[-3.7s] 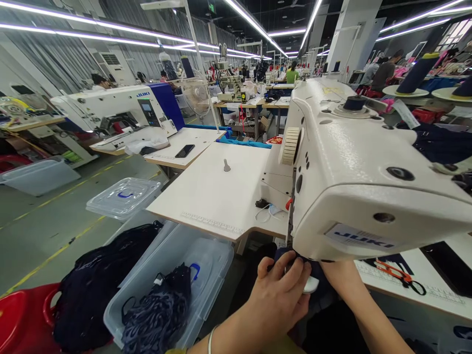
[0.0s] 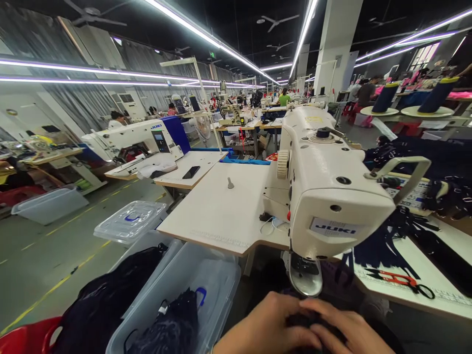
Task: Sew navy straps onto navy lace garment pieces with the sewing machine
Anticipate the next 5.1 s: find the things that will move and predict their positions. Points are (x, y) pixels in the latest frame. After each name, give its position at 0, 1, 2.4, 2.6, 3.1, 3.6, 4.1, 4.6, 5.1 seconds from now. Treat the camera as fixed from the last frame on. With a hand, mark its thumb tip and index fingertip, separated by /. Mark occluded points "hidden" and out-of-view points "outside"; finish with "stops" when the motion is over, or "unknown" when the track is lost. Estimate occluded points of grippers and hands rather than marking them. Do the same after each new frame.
navy lace garment piece: (313, 329) (322, 313) (322, 309) (324, 310) (324, 299) (324, 303) (326, 306) (324, 303) (323, 300)
left hand: (316, 335)/(312, 323) (305, 284)/(311, 268) (304, 283)/(307, 265) (307, 284)/(310, 267) (311, 296)/(310, 268) (313, 300)/(313, 273) (312, 296)/(312, 270) (310, 293)/(309, 269) (309, 290)/(309, 267)
right hand: (316, 319)/(299, 301) (319, 257)/(319, 258) (315, 259)/(320, 271) (316, 259)/(318, 266) (320, 261)/(320, 262) (320, 262)/(319, 261) (321, 261)/(316, 256) (318, 261)/(316, 258) (319, 262)/(316, 254)

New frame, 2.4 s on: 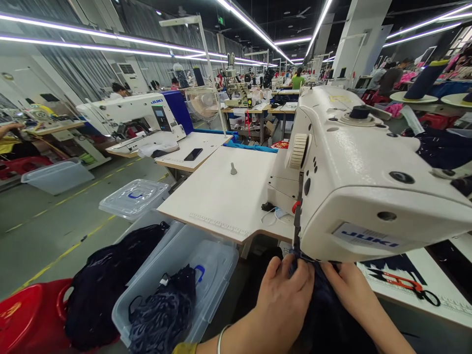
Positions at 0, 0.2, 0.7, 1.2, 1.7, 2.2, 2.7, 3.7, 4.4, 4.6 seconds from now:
navy lace garment piece: (323, 310) (325, 311) (326, 300) (326, 304) (327, 307) (325, 304) (324, 299) (322, 329) (318, 326) (318, 327)
navy strap: hidden hidden hidden hidden hidden hidden hidden (355, 270) (330, 288) (330, 302)
left hand: (306, 281)/(311, 263) (309, 282)/(314, 265) (313, 296)/(314, 267) (315, 300)/(317, 273) (313, 295)/(316, 269) (312, 293)/(313, 268) (311, 290)/(314, 266) (315, 298)/(311, 298) (324, 294)/(321, 277) (319, 293)/(322, 281)
right hand: (320, 257)/(323, 269) (321, 257)/(321, 264) (325, 260)/(324, 260) (324, 261)/(323, 259) (325, 259)/(320, 253) (321, 259)/(319, 255) (322, 259)/(319, 250) (352, 288)/(342, 301) (322, 291)/(318, 293) (325, 309)/(320, 315)

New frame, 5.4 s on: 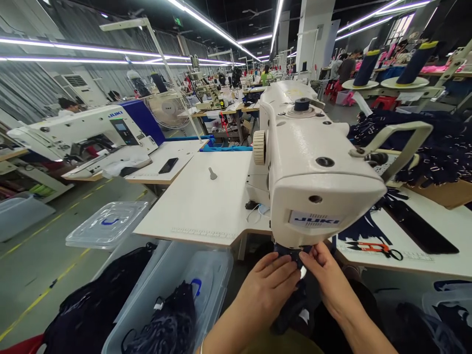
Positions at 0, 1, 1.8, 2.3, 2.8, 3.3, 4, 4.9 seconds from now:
navy lace garment piece: (299, 295) (296, 297) (306, 286) (306, 288) (307, 288) (307, 288) (307, 288) (306, 283)
left hand: (294, 284)/(305, 274) (297, 282)/(307, 272) (305, 280)/(300, 257) (307, 277)/(301, 255) (308, 278)/(301, 255) (308, 280)/(301, 255) (308, 278)/(301, 255) (306, 282)/(295, 256)
right hand: (302, 249)/(301, 244) (302, 247)/(301, 245) (298, 237)/(291, 232) (295, 234)/(291, 230) (294, 234)/(293, 233) (297, 237)/(290, 233) (296, 236)/(294, 232) (296, 234)/(289, 234)

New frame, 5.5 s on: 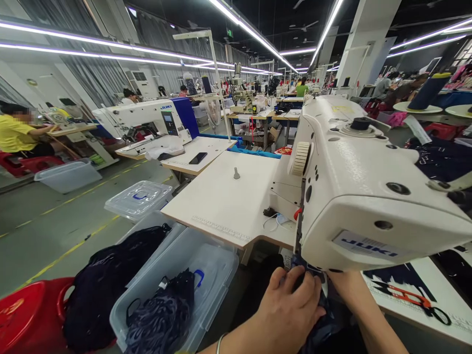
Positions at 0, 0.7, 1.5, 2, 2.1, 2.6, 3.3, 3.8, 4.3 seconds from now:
navy lace garment piece: (324, 313) (327, 314) (325, 324) (337, 336) (335, 352) (312, 330) (326, 317) (328, 319) (337, 302)
left hand: (325, 309)/(322, 281) (328, 308)/(323, 276) (322, 307)/(324, 281) (339, 342)/(332, 316) outside/(324, 349) (303, 298)/(311, 284) (312, 297)/(320, 278) (314, 297)/(319, 275) (318, 293)/(317, 275)
right hand: (319, 255)/(313, 257) (321, 256)/(315, 261) (330, 311)/(320, 303) (342, 330)/(331, 330) unknown

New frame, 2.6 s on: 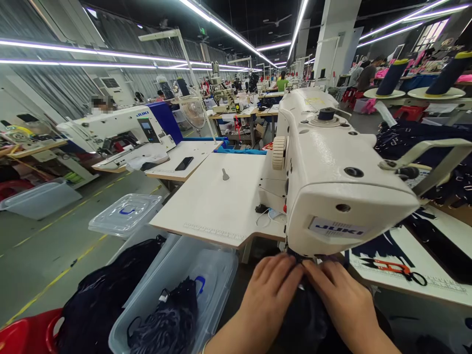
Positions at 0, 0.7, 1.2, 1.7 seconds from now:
navy lace garment piece: (306, 315) (319, 300) (321, 301) (328, 284)
left hand: (294, 287)/(302, 272) (305, 284)/(310, 264) (307, 283)/(310, 262) (310, 279)/(308, 262)
right hand: (315, 272)/(305, 263) (316, 254)/(320, 255) (316, 254)/(317, 254) (360, 271)/(364, 279)

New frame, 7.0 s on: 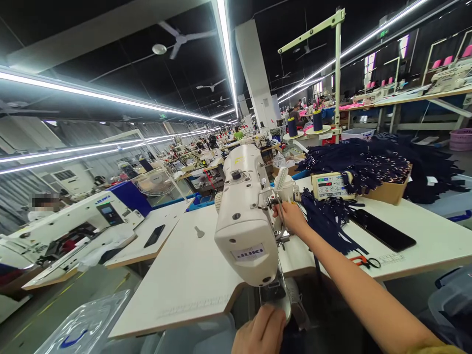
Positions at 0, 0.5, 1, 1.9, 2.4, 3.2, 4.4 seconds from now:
orange-handled scissors: (361, 261) (353, 259) (347, 257) (336, 252) (345, 254) (348, 255) (354, 259)
left hand: (280, 322)/(282, 315) (280, 325)/(284, 312) (281, 314)/(287, 309) (264, 304)/(266, 297) (265, 298)/(268, 292) (266, 293)/(269, 291) (266, 290)/(270, 288)
right hand: (272, 211)/(273, 208) (290, 209)/(288, 210) (354, 265)/(349, 262) (332, 258)/(341, 259) (341, 256)/(346, 250) (342, 256)/(346, 246) (277, 282)/(277, 290)

